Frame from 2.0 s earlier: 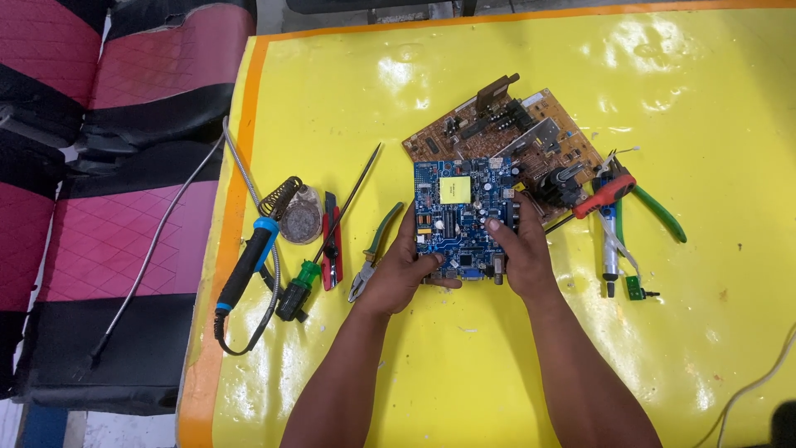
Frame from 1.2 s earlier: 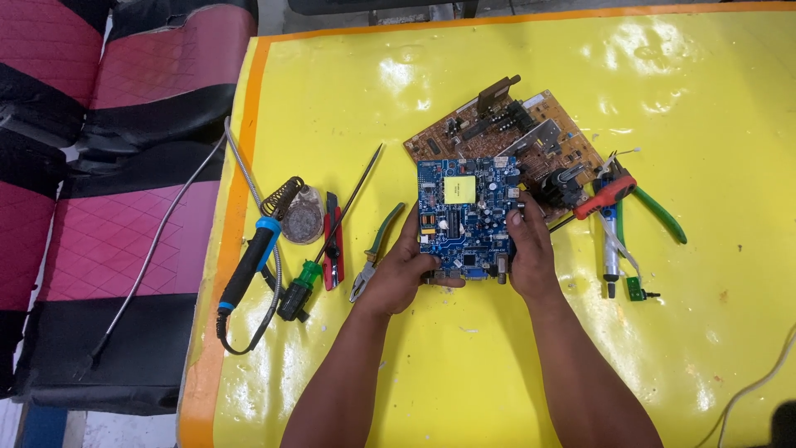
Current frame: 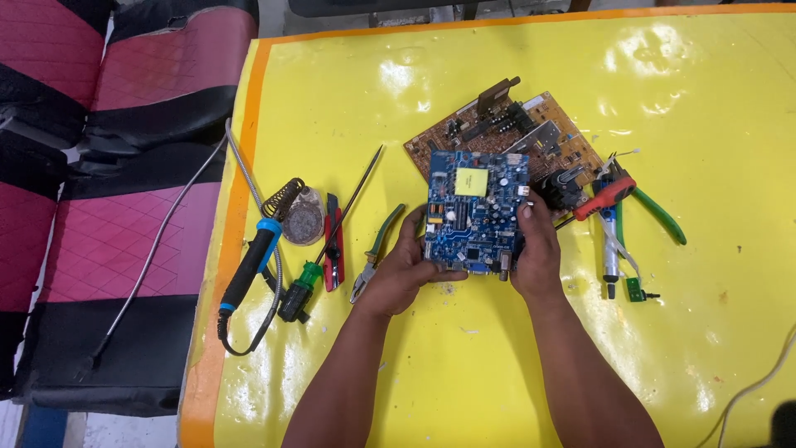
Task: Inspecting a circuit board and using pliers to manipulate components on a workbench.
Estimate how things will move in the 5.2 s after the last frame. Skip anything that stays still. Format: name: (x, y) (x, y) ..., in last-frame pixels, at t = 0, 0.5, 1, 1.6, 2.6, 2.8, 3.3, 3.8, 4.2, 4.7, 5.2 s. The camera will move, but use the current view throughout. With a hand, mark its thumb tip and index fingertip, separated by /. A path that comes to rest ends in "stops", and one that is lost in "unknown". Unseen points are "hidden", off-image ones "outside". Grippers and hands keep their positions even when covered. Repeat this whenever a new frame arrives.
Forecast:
blue circuit board: (475, 213) (480, 192) (448, 208) (456, 241) (459, 255) stops
left hand: (442, 272)/(432, 205) (434, 236)/(432, 208) (399, 214)/(405, 201) (423, 231)/(416, 207) (433, 243)/(422, 236) (433, 241)/(412, 217) (433, 242)/(402, 207) (432, 244)/(421, 204) (437, 245)/(411, 210) (443, 251)/(431, 233) (441, 249)/(427, 232)
right hand: (526, 208)/(518, 184) (496, 218)/(516, 186) (508, 210)/(502, 203) (485, 226)/(482, 208) (483, 236)/(489, 218) (483, 237)/(488, 218) (478, 238)/(484, 217) (477, 238)/(485, 219) (488, 230)/(493, 221) (484, 239)/(490, 228) (482, 243)/(487, 229)

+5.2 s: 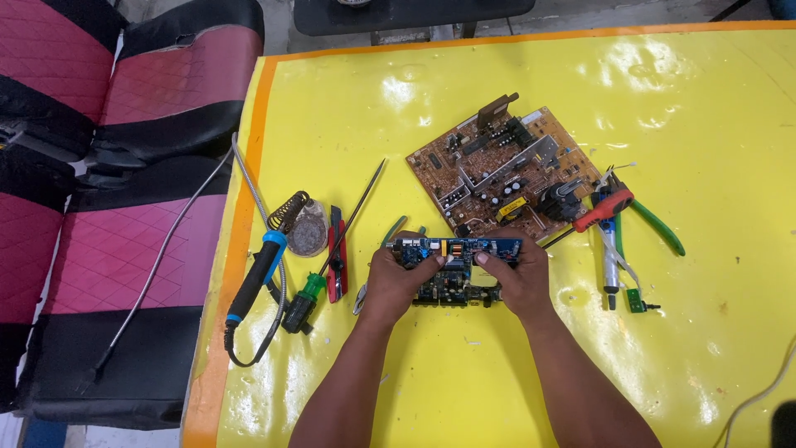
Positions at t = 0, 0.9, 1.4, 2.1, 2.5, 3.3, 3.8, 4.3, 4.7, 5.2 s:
left hand: (443, 260)/(429, 243) (413, 243)/(414, 222) (421, 246)/(422, 228) (437, 254)/(447, 238) (434, 255)/(444, 238) (444, 252)/(419, 217) (428, 256)/(424, 214) stops
right hand: (484, 254)/(488, 240) (484, 250)/(493, 226) (475, 251)/(519, 197) (455, 248)/(453, 229) (459, 241)/(455, 228) (459, 250)/(454, 225) (449, 251)/(449, 242) (448, 249)/(443, 244) (450, 248)/(443, 246) (447, 249)/(438, 241)

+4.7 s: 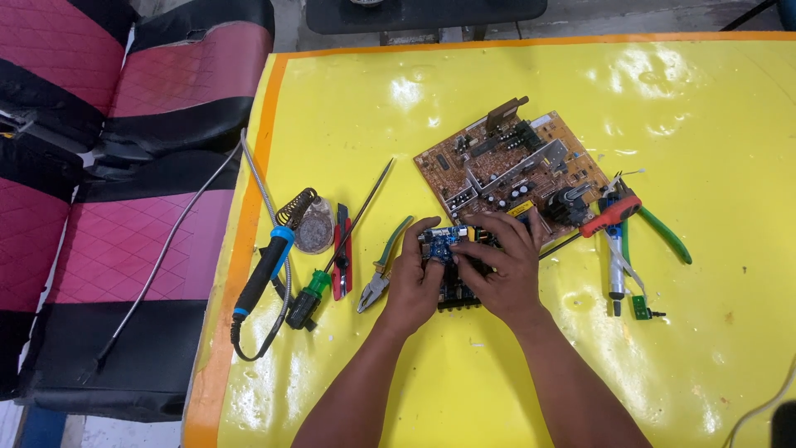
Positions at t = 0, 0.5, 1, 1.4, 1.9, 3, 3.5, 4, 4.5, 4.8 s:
blue circuit board: (466, 261) (465, 262) (466, 263) (466, 262) (465, 262) (459, 253) (452, 252) (459, 250) (470, 254) (467, 262)
left hand: (434, 256)/(437, 214) (433, 261)/(435, 217) (433, 260)/(435, 218) (444, 257)/(438, 216) (444, 255)/(435, 220) (421, 241)/(415, 226) (418, 240)/(409, 220) (413, 240)/(403, 211) (425, 247)/(422, 226) (427, 257)/(429, 234)
right hand: (458, 249)/(450, 246) (455, 250)/(446, 242) (455, 251)/(451, 242) (459, 241)/(462, 228) (459, 246)/(459, 230) (500, 238)/(514, 193) (485, 256)/(505, 194) (497, 252)/(520, 187) (501, 249)/(527, 198) (501, 252)/(516, 206)

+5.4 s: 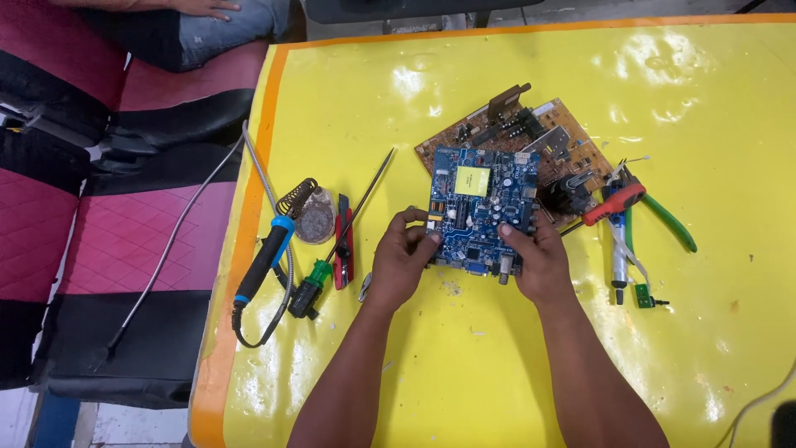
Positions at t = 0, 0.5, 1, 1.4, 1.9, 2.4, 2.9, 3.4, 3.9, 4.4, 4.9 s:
blue circuit board: (481, 212) (477, 217) (476, 217) (483, 213) (486, 213) (485, 214) (486, 210) (474, 197) (477, 200) (478, 201) (467, 207)
left hand: (434, 239)/(428, 219) (435, 247)/(426, 217) (430, 244)/(421, 213) (439, 247)/(441, 213) (440, 248)/(446, 219) (442, 251)/(446, 225) (450, 260)/(444, 212) (446, 252)/(430, 199) (448, 253)/(435, 202) (449, 254)/(436, 204) (447, 246)/(430, 207)
right hand: (502, 230)/(506, 210) (498, 232)/(498, 215) (495, 233)/(494, 215) (510, 233)/(510, 206) (512, 232)/(512, 206) (512, 236)/(511, 210) (512, 232)/(511, 206) (488, 244)/(498, 208) (490, 247)/(499, 214) (497, 235)/(497, 215) (490, 233)/(491, 222)

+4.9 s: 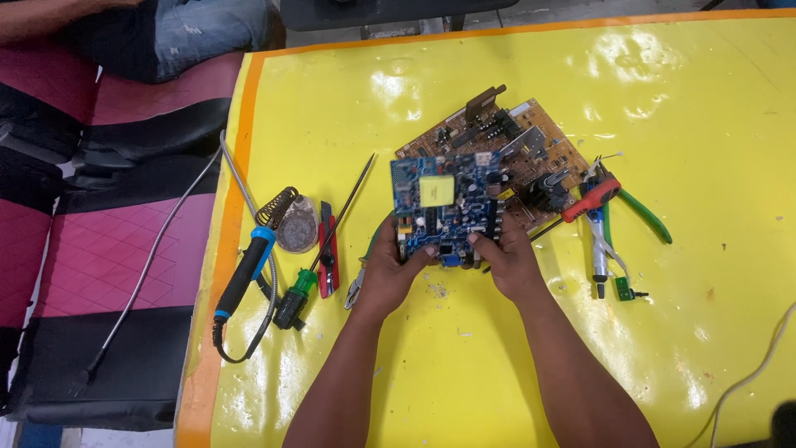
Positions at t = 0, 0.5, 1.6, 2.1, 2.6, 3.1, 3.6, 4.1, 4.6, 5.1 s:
blue circuit board: (446, 209) (441, 221) (445, 222) (446, 223) (447, 225) (447, 225) (449, 226) (436, 236) (445, 234) (450, 235)
right hand: (470, 233)/(471, 222) (457, 250)/(463, 229) (459, 238)/(459, 234) (458, 239)/(458, 235) (486, 224)/(477, 211) (492, 226)/(489, 210) (489, 225)/(491, 209) (459, 229)/(453, 235) (474, 227)/(467, 221) (482, 229)/(478, 220)

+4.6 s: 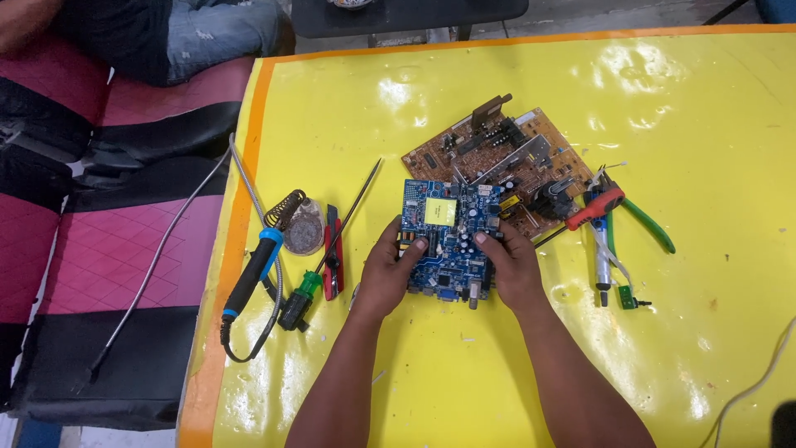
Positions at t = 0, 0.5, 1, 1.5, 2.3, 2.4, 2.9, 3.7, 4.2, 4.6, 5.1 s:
blue circuit board: (450, 239) (456, 241) (462, 239) (461, 240) (469, 229) (464, 228) (449, 239) (467, 251) (484, 237) (539, 240) (546, 240)
red utility knife: (332, 253) (332, 253) (332, 253) (332, 253) (332, 253) (332, 253) (332, 253) (332, 253) (332, 253) (332, 253) (343, 226)
left hand: (424, 242)/(412, 214) (430, 253)/(422, 225) (423, 269)/(421, 235) (430, 262)/(423, 227) (432, 252)/(428, 230) (425, 249)/(424, 229) (418, 235)/(419, 227) (447, 250)/(419, 229) (460, 235)/(452, 227) (507, 238)/(498, 229) (512, 241)/(495, 227)
right hand: (479, 232)/(472, 227) (487, 235)/(483, 226) (492, 231)/(490, 226) (491, 233)/(490, 225) (495, 236)/(495, 237) (487, 233)/(486, 217) (470, 243)/(470, 225) (481, 227)/(514, 190) (461, 236)/(468, 215) (394, 248)/(374, 252) (397, 256)/(377, 254)

